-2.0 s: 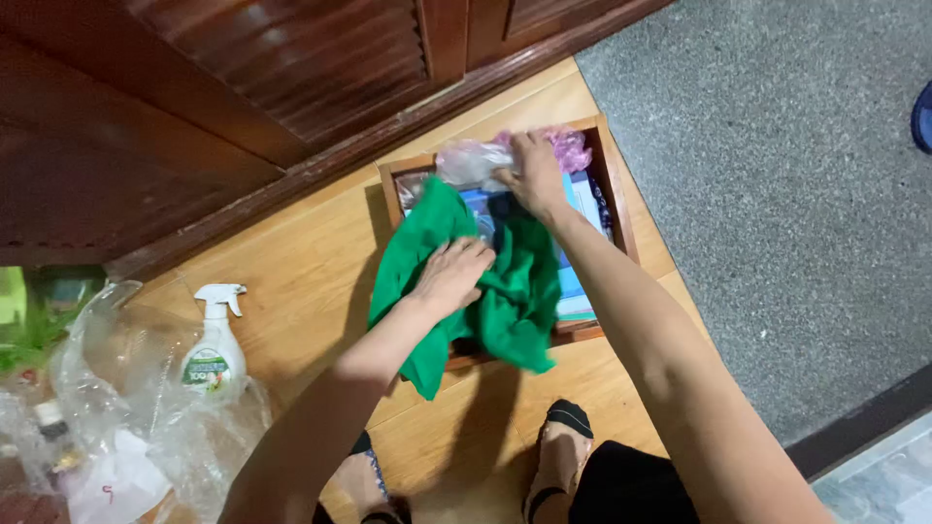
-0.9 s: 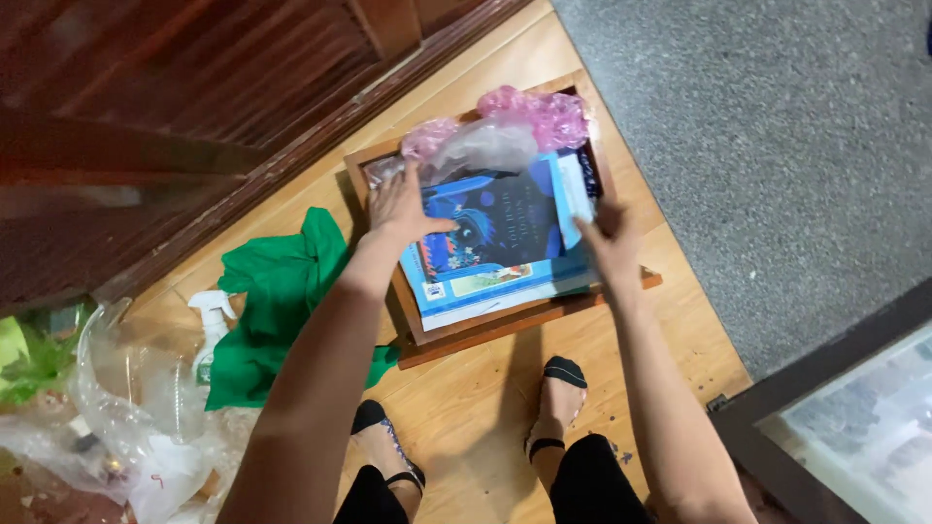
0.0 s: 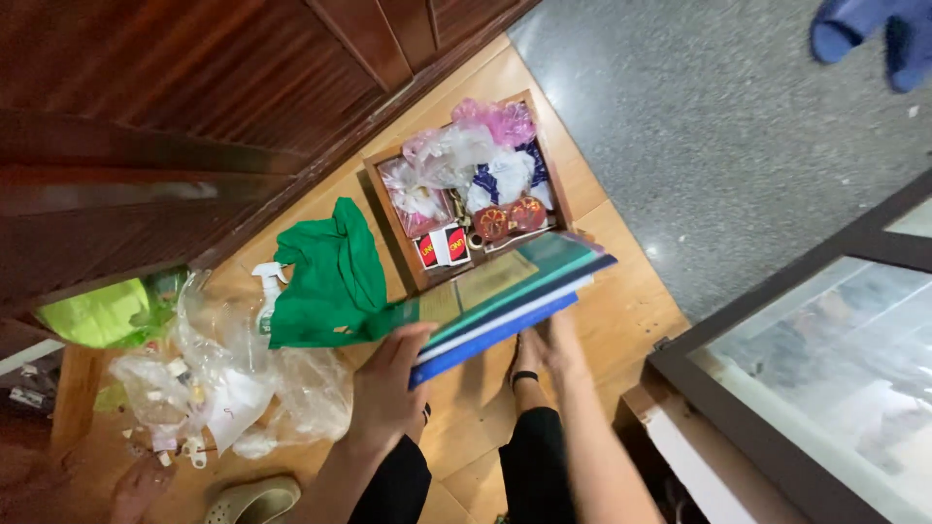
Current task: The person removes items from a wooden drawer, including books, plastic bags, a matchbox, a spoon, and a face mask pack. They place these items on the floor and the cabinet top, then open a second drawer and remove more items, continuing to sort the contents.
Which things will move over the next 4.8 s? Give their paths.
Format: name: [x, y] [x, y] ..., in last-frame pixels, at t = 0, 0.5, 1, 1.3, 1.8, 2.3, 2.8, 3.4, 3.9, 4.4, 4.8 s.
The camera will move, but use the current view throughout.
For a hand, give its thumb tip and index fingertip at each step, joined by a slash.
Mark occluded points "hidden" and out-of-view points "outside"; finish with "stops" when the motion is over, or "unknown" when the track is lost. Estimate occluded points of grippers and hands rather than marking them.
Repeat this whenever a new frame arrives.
stack of blue books: [502, 303] [481, 408] hidden hidden hidden hidden hidden hidden hidden hidden hidden
pair of red candle cups: [510, 220] [510, 220] [510, 220] [510, 220] [510, 220] [510, 220] [510, 220] [510, 220] [510, 220] [484, 235] [402, 300]
left hand: [423, 369]/[432, 328] outside unknown
right hand: [546, 289]/[530, 280] [576, 458]/[563, 379] outside unknown

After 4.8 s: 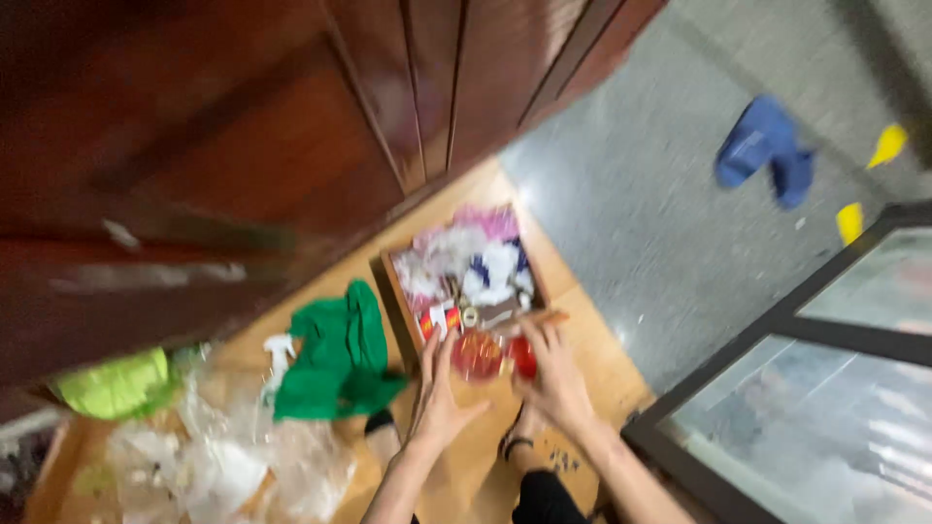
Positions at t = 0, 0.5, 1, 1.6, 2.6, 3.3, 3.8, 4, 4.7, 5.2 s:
deck of UNO cards: [440, 320] [440, 320] [440, 320] [440, 320] [440, 320] [473, 338] [469, 343] [468, 341] [467, 346] [477, 339]
small tape roll: [470, 316] [470, 316] [470, 316] [470, 316] [470, 316] [470, 316] [496, 333] stops
left hand: [488, 406]/[452, 331] outside/[497, 360] unknown
right hand: [521, 380]/[519, 317] outside/[834, 363] unknown

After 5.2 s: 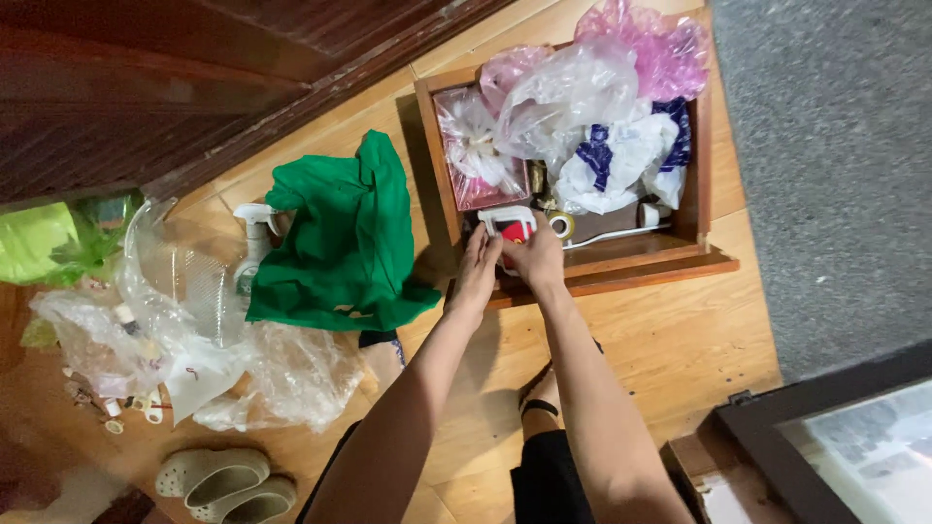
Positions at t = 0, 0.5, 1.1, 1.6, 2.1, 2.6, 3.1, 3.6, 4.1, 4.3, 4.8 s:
deck of UNO cards: [508, 229] [477, 368] outside outside [229, 453] [215, 369] [180, 317] stops
left hand: [499, 231]/[482, 223] [416, 356]/[441, 312] outside outside [283, 440]/[277, 448] [260, 408]/[253, 411] [266, 439]/[265, 437] [227, 466]/[230, 455] [288, 522]/[286, 482] outside/[358, 507] [521, 516]/[514, 476]
right hand: [496, 241]/[523, 220] [419, 412]/[474, 328] outside outside/[174, 505] [152, 521]/[180, 463] [146, 426]/[178, 382] [182, 377]/[198, 340] [295, 422]/[297, 400] [357, 472]/[357, 446] [432, 473]/[435, 448] [607, 464]/[618, 436]

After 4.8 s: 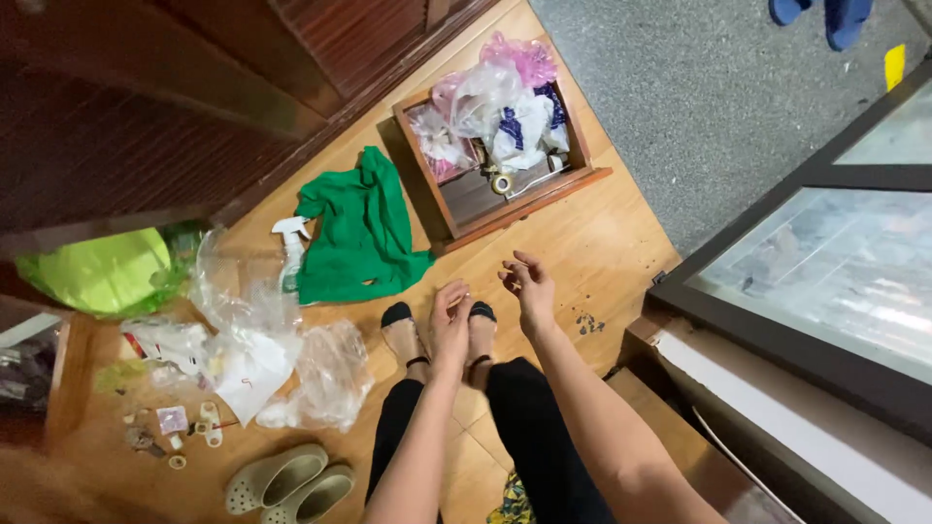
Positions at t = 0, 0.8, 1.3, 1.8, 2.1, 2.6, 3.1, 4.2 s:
clear plastic bag: [481, 96] [481, 96] [488, 178] [441, 193] [422, 198] [322, 221] stops
bright pink plastic bag: [523, 60] [523, 60] [443, 184] [395, 208] [376, 221] [268, 198] stops
pale pink bag with gold-capped bottle: [449, 92] [449, 92] [449, 92] [449, 92] [449, 92] [455, 108] [493, 134] [477, 221]
left hand: [470, 295]/[461, 279] [471, 230]/[454, 222] [434, 211]/[439, 208] [384, 240]/[391, 240] [370, 246]/[366, 244] [399, 240]/[398, 233] [436, 223]/[434, 219] [468, 225]/[436, 209]
right hand: [514, 266]/[516, 253] [478, 100]/[515, 25] [448, 211]/[443, 198] [410, 245]/[398, 226] [457, 190]/[462, 165] [457, 130]/[444, 102] [486, 157]/[486, 150] [470, 265]/[466, 259]

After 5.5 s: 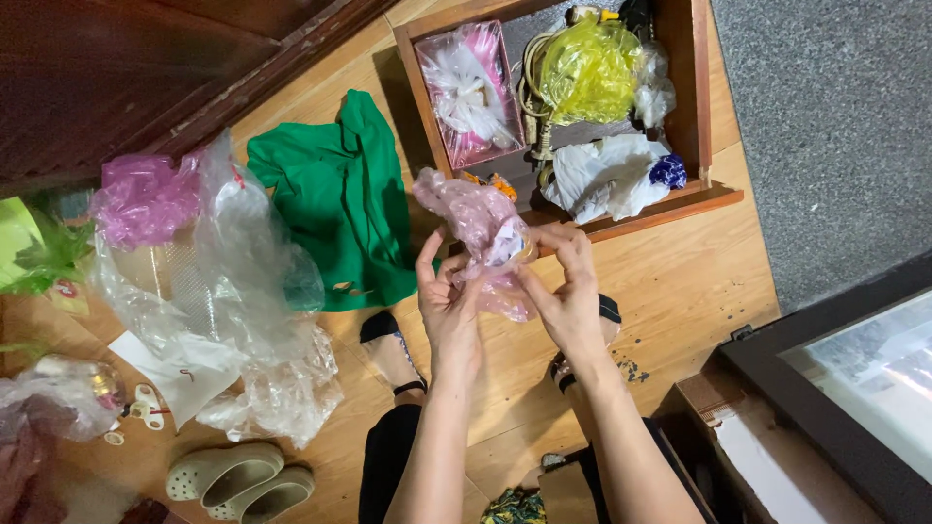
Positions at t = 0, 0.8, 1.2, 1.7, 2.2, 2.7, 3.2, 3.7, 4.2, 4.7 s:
pale pink bag with gold-capped bottle: [484, 240] [444, 233] [451, 239] [456, 216] [489, 259] [454, 290] [469, 311] [457, 311] [451, 311] [407, 293]
left hand: [488, 268]/[437, 232] [433, 283]/[389, 239] [446, 302]/[412, 246] [530, 324]/[520, 263] [462, 274]/[417, 268] [508, 278]/[476, 253] [441, 254]/[452, 256] [423, 277]/[454, 266] [422, 279]/[433, 264] [406, 281]/[415, 264]
right hand: [510, 269]/[526, 236] [517, 248]/[537, 221] [512, 216]/[531, 193] [500, 226]/[513, 199] [515, 239]/[523, 204] [484, 284]/[491, 247] [491, 248]/[484, 211] [461, 289]/[465, 195] [458, 276]/[456, 191] [403, 319]/[423, 267]

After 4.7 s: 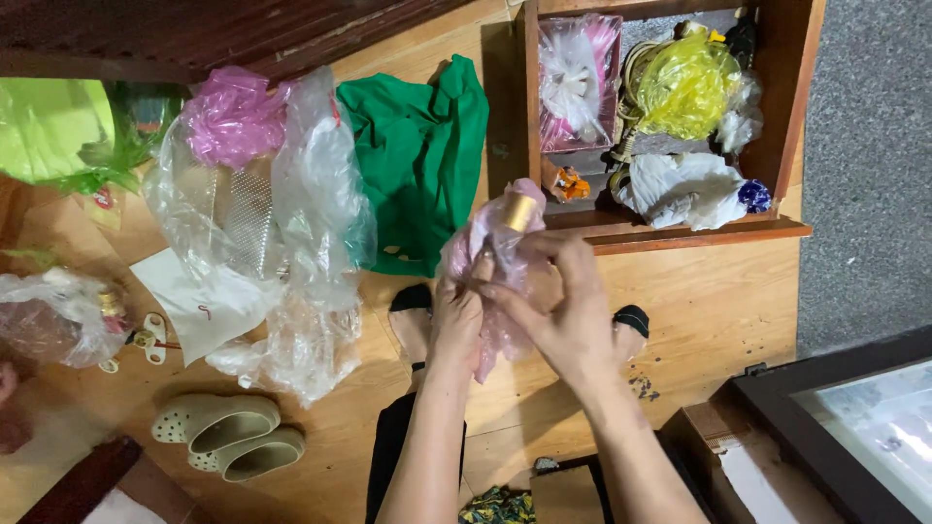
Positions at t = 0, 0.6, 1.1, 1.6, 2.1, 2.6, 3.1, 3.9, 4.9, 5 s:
pale pink bag with gold-capped bottle: [498, 269] [487, 259] [458, 260] [362, 278] [317, 306] [275, 298] [247, 357] [80, 393] hidden hidden
left hand: [482, 258]/[485, 244] [506, 248]/[459, 237] [467, 242]/[436, 224] [341, 275]/[332, 268] [314, 337]/[300, 305] [224, 368]/[238, 360] [204, 404]/[227, 406] [222, 437]/[247, 419] [283, 374]/[276, 369] [321, 364]/[314, 344]
right hand: [489, 294]/[524, 248] [540, 244]/[547, 234] [514, 250]/[544, 215] [431, 318]/[418, 220] [306, 316]/[325, 257] [259, 292]/[257, 247] [237, 365]/[222, 322] [87, 388]/[18, 360] [326, 314]/[324, 302] [393, 285]/[386, 264]

